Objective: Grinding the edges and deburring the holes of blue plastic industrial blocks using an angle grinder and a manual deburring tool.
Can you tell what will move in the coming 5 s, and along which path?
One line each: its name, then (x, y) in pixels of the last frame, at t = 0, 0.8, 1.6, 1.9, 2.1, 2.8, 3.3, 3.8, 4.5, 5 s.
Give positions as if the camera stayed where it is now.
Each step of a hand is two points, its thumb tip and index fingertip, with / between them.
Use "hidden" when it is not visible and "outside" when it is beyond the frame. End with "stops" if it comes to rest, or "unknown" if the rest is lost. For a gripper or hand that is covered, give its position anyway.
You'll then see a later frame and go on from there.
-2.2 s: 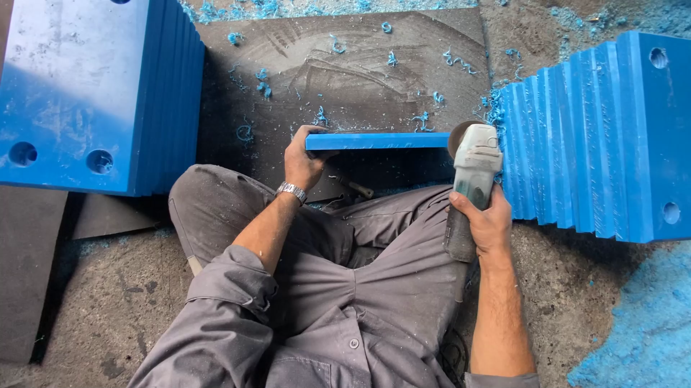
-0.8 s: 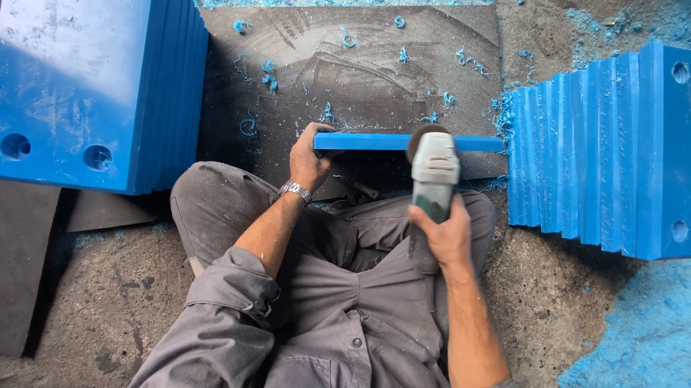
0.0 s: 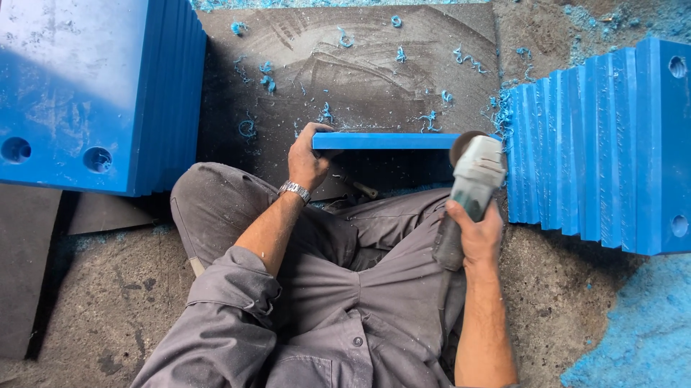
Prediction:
angle grinder: (472, 191) (392, 185) (352, 198) (418, 198) (507, 199) (523, 257) (506, 256) (494, 232) (446, 232) (369, 228)
blue plastic block with four holes: (404, 141) (411, 142) (409, 145) (410, 145) (413, 150) (380, 113) (404, 130) (385, 141) (372, 140) (387, 139)
left hand: (328, 147)/(328, 129) (323, 150)/(327, 128) (328, 157)/(328, 136) (324, 161)/(333, 136) (325, 162)/(335, 138) (422, 120)/(429, 90) (398, 139)/(391, 108) (348, 160)/(343, 132) (336, 151)/(336, 128) (352, 155)/(338, 131)
right hand: (449, 203)/(467, 191) (374, 211)/(397, 184) (342, 226)/(351, 201) (406, 219)/(411, 201) (497, 204)/(499, 195) (508, 268)/(504, 248) (483, 275)/(486, 246) (468, 249)/(476, 222) (418, 256)/(438, 224) (348, 267)/(375, 219)

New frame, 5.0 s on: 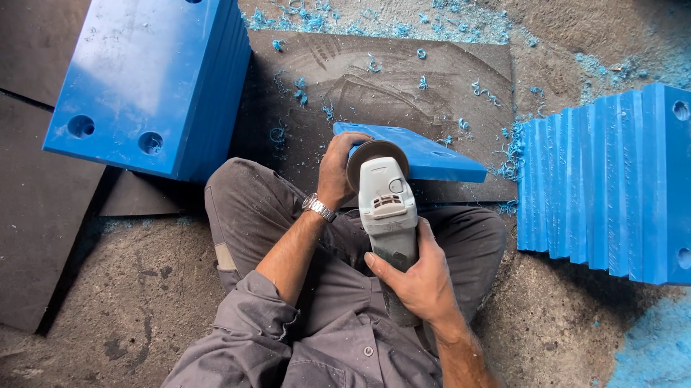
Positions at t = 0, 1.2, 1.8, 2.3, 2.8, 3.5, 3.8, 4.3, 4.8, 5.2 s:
angle grinder: (391, 224) (444, 259) (541, 313) (523, 305) (510, 305) (513, 296) (513, 296) (513, 296) (513, 296) hidden
blue plastic block with four holes: (410, 152) (413, 161) (419, 151) (413, 155) (419, 155) (363, 147) (335, 146) (392, 152) (395, 146) (392, 143)
manual deburring tool: (382, 199) (382, 199) (382, 199) (382, 199) (382, 199) (395, 192) (401, 189) (412, 183) (365, 170) (355, 156)
left hand: (377, 164)/(368, 141) (390, 182)/(377, 159) (368, 163)/(349, 124) (388, 184)/(341, 137) (392, 163)/(340, 133) (337, 155)/(317, 146) (321, 175)/(275, 166) (353, 155)/(333, 139) (343, 177)/(318, 159) (355, 189)/(326, 152)
right hand: (368, 258)/(396, 220) (421, 293)/(432, 257) (530, 326)/(532, 307) (495, 318)/(537, 313) (474, 317)/(507, 306) (383, 202)/(389, 191) (384, 196)/(388, 185) (413, 189)/(419, 181) (361, 174)/(364, 166) (355, 161)/(362, 159)

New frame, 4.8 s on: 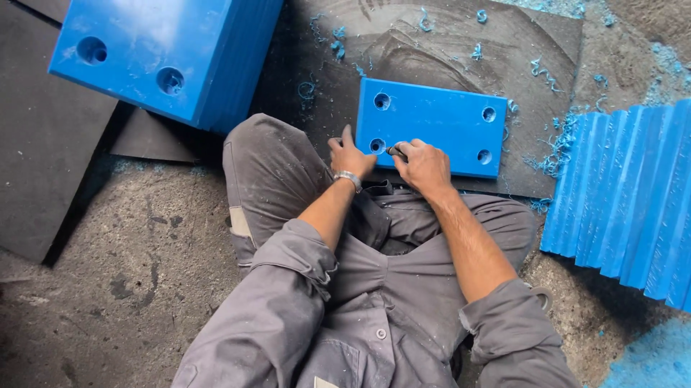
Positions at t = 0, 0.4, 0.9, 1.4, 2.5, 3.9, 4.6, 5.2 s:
blue plastic block with four holes: (432, 127) (430, 123) (436, 116) (433, 116) (430, 117) (405, 126) (399, 123) (399, 125)
manual deburring tool: (399, 153) (389, 134) (389, 130) (389, 126) (392, 128) (483, 159) (470, 153) (460, 141)
left hand: (368, 151)/(343, 126) (378, 167)/(354, 121) (364, 148)/(355, 121) (385, 157)/(353, 121) (384, 159)/(354, 118) (400, 171)/(390, 138) (393, 164)/(418, 144) (392, 165)/(419, 143)
right hand: (393, 155)/(397, 147) (386, 138)/(394, 137) (377, 150)/(383, 146) (383, 129)/(392, 128) (387, 134)/(395, 133) (479, 161)/(482, 164) (464, 157)/(472, 156) (452, 152)/(462, 152)

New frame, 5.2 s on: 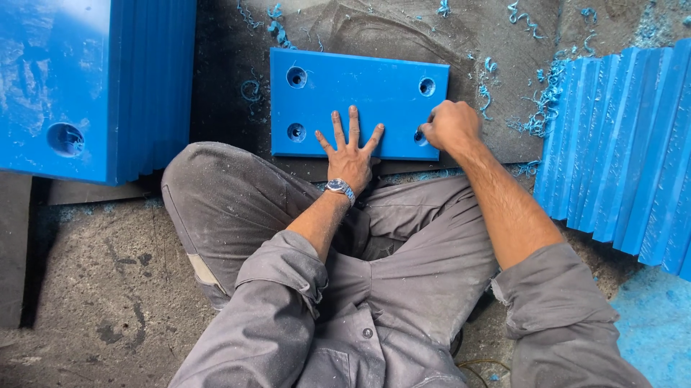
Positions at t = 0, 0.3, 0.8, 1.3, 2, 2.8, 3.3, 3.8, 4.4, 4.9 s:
manual deburring tool: (431, 119) (453, 116) (434, 73) (419, 85) (370, 61) (302, 83) (284, 48) (287, 54) (290, 62) (301, 53)
left hand: (358, 153)/(384, 124) (359, 155)/(384, 125) (370, 159)/(381, 123) (378, 160)/(382, 121) (370, 151)/(379, 117) (376, 141)/(383, 116) (371, 141)/(386, 112) stops
right hand: (423, 130)/(434, 127) (443, 123)/(453, 119) (429, 79)/(441, 73) (417, 97)/(431, 92) (363, 68)/(371, 56) (298, 87)/(318, 88) (282, 54)/(293, 44) (280, 70)/(290, 65) (285, 75)/(297, 65) (298, 50)/(320, 41)

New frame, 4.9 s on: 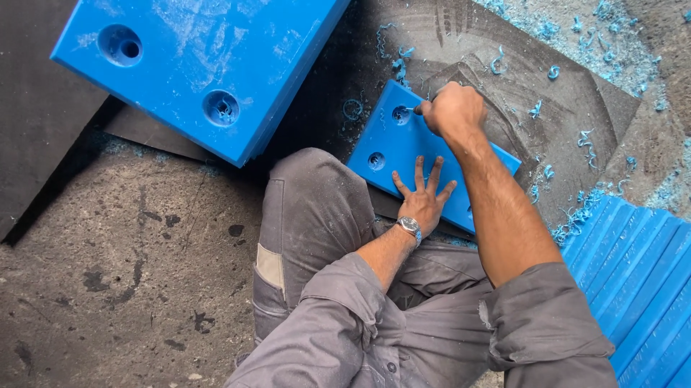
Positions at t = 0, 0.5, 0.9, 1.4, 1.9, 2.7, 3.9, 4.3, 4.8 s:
blue plastic block with four holes: (433, 157) (432, 153) (437, 155) (446, 177) (541, 218) (559, 222) (202, 94) (245, 15) outside
manual deburring tool: (420, 109) (502, 198) (495, 209) (517, 223) outside (685, 376) (424, 184) (420, 213) (409, 227)
left hand: (433, 201)/(455, 184) (429, 198)/(457, 179) (425, 207)/(443, 183) (387, 149)/(355, 140) (429, 194)/(429, 184) (442, 177)/(445, 144) (149, 222)/(110, 190) (230, 150)/(129, 129) (223, 135)/(125, 116)
right hand: (420, 106)/(441, 107) (492, 207)/(512, 206) (478, 212)/(496, 222) (501, 234)/(522, 236) (651, 363)/(676, 344) (644, 360)/(681, 365) (404, 195)/(387, 182) (404, 223)/(397, 216) (396, 226)/(392, 226)

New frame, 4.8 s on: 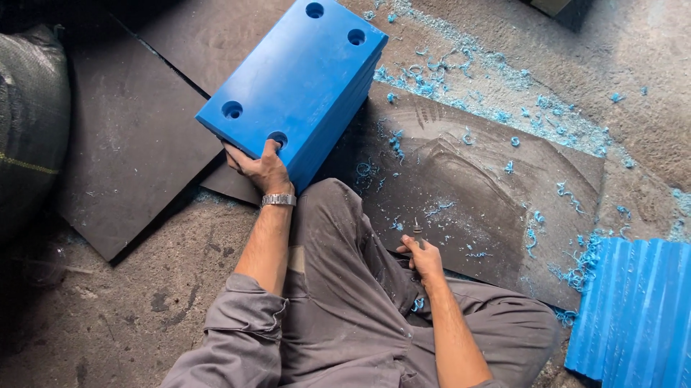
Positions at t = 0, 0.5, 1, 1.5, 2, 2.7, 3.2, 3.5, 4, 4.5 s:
blue plastic block with four holes: (294, 81) (296, 68) (291, 66) (291, 66) (291, 66) (291, 66) (291, 66) (291, 66) (291, 66) hidden
manual deburring tool: (420, 246) (421, 246) (432, 247) (434, 244) (452, 251) stops
blue plastic block with four holes: outside outside outside outside outside outside (461, 217) (460, 207) (478, 207) (471, 192)
left hand: (273, 142)/(222, 135) (276, 139)/(218, 133) (441, 226)/(441, 218) (421, 246)/(417, 239) (438, 258)/(434, 250) (448, 255)/(442, 249) (427, 201)/(413, 155) (421, 193)/(407, 165) (423, 193)/(416, 168) (424, 185)/(422, 157)
right hand: (405, 236)/(403, 242) (406, 239)/(405, 244) (444, 252)/(440, 243) (447, 251)/(444, 238) outside outside (504, 271)/(514, 255) (511, 245)/(516, 231) (492, 329)/(519, 325) outside

